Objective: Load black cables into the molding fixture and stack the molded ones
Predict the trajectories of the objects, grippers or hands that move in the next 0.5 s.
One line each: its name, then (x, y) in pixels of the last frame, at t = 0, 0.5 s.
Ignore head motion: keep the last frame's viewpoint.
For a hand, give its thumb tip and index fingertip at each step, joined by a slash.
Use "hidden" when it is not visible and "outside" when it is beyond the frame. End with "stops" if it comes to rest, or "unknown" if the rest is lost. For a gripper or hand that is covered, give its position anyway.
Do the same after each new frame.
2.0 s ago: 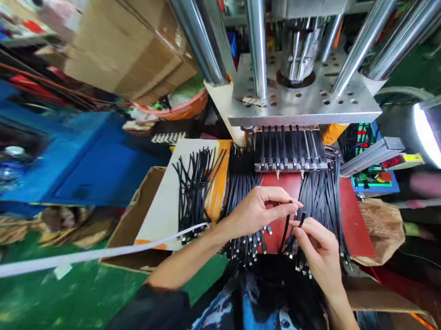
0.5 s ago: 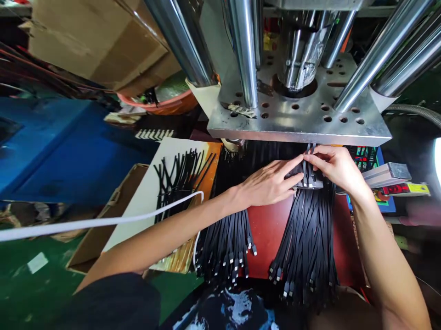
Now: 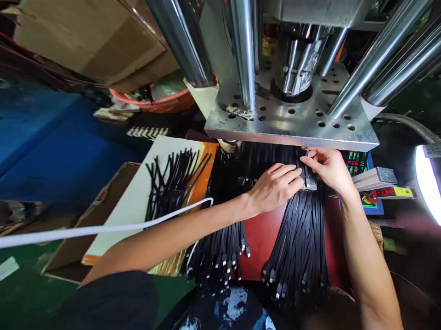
left hand: (298, 186)/(297, 185) (300, 203)/(305, 181)
right hand: (300, 158)/(301, 156) (310, 160)/(307, 157)

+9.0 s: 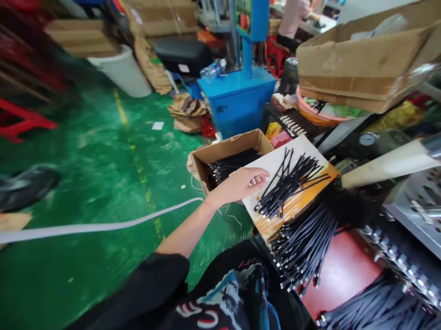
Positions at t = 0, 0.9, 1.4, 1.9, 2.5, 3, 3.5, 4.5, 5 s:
bunch of molded black cables: hidden hidden hidden hidden outside outside (322, 326) hidden hidden
pair of black flat cables: hidden hidden hidden hidden hidden hidden hidden (330, 258) (331, 288)
left hand: (266, 183)/(273, 179) (290, 197)/(296, 174) (308, 215)/(321, 202) (321, 288)/(349, 297) (397, 280)/(390, 254) outside unknown

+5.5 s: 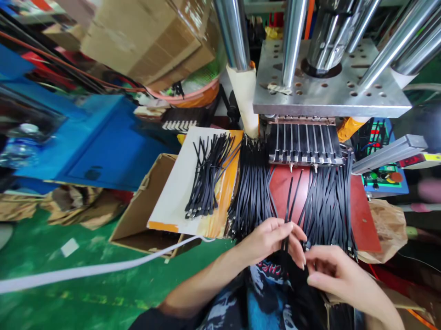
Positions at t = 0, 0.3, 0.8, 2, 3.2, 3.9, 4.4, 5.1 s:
pair of black flat cables: (293, 209) (305, 209) (289, 215) (277, 142) stops
pair of black flat cables: hidden hidden hidden hidden hidden hidden (278, 208) (286, 216)
left hand: (295, 226)/(307, 242) (302, 236)/(304, 230) (302, 201)/(299, 205) (266, 166)/(276, 155) (281, 175)/(285, 154) (282, 131)/(280, 124) (277, 243)/(281, 221) (287, 213)/(299, 225)
right hand: (298, 266)/(298, 265) (294, 219)/(294, 232) (291, 220)/(289, 227) (274, 135)/(282, 144) (293, 150)/(282, 142) unknown

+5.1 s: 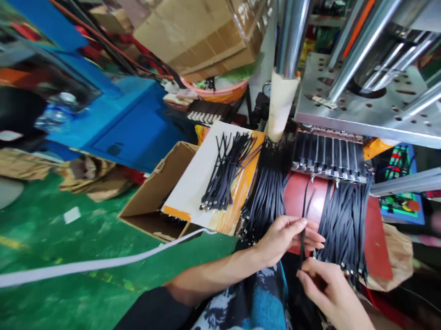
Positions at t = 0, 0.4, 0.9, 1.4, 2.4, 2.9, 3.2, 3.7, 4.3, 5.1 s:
pair of black flat cables: (304, 225) (337, 222) (328, 228) (315, 211) (327, 151) (326, 149) (323, 152) (326, 150) stops
pair of black flat cables: hidden hidden hidden hidden hidden hidden hidden hidden (313, 213) (323, 229)
left hand: (312, 223)/(318, 236) (320, 247)/(323, 250) (348, 223)/(336, 230) (332, 187)/(324, 189) (313, 179)/(320, 168) (321, 180)/(323, 159) (324, 149)/(322, 140) (302, 169)/(296, 170) (317, 223)/(307, 236) (339, 215)/(337, 219)
right hand: (307, 272)/(312, 288) (320, 228)/(314, 237) (323, 233)/(316, 234) (306, 214)/(311, 229) (320, 145)/(319, 145) (334, 163)/(323, 152) (331, 141)/(323, 138) (340, 169)/(340, 168) (324, 244)/(327, 258) (322, 228)/(318, 239)

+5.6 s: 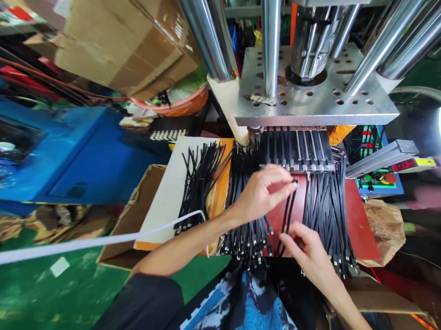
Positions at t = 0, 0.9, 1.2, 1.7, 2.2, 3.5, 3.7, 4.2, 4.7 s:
pair of black flat cables: (287, 216) (304, 146) (309, 148) (307, 147) (307, 151) (303, 147) stops
pair of black flat cables: hidden hidden hidden hidden hidden (287, 213) (302, 220) (308, 235) (300, 234)
left hand: (295, 185)/(294, 190) (296, 175)/(301, 163) (303, 182)/(307, 163) (307, 159)/(305, 139) (303, 135)/(298, 132) (294, 237)/(286, 245) (296, 258)/(289, 268) (320, 224)/(316, 234) (320, 225)/(312, 230)
right hand: (283, 236)/(288, 249) (302, 138)/(304, 142) (304, 137)/(307, 142) (316, 147)/(306, 136) (312, 125)/(305, 119) (287, 265)/(293, 276) (296, 236)/(297, 245) (298, 238)/(298, 251) (301, 233)/(300, 237)

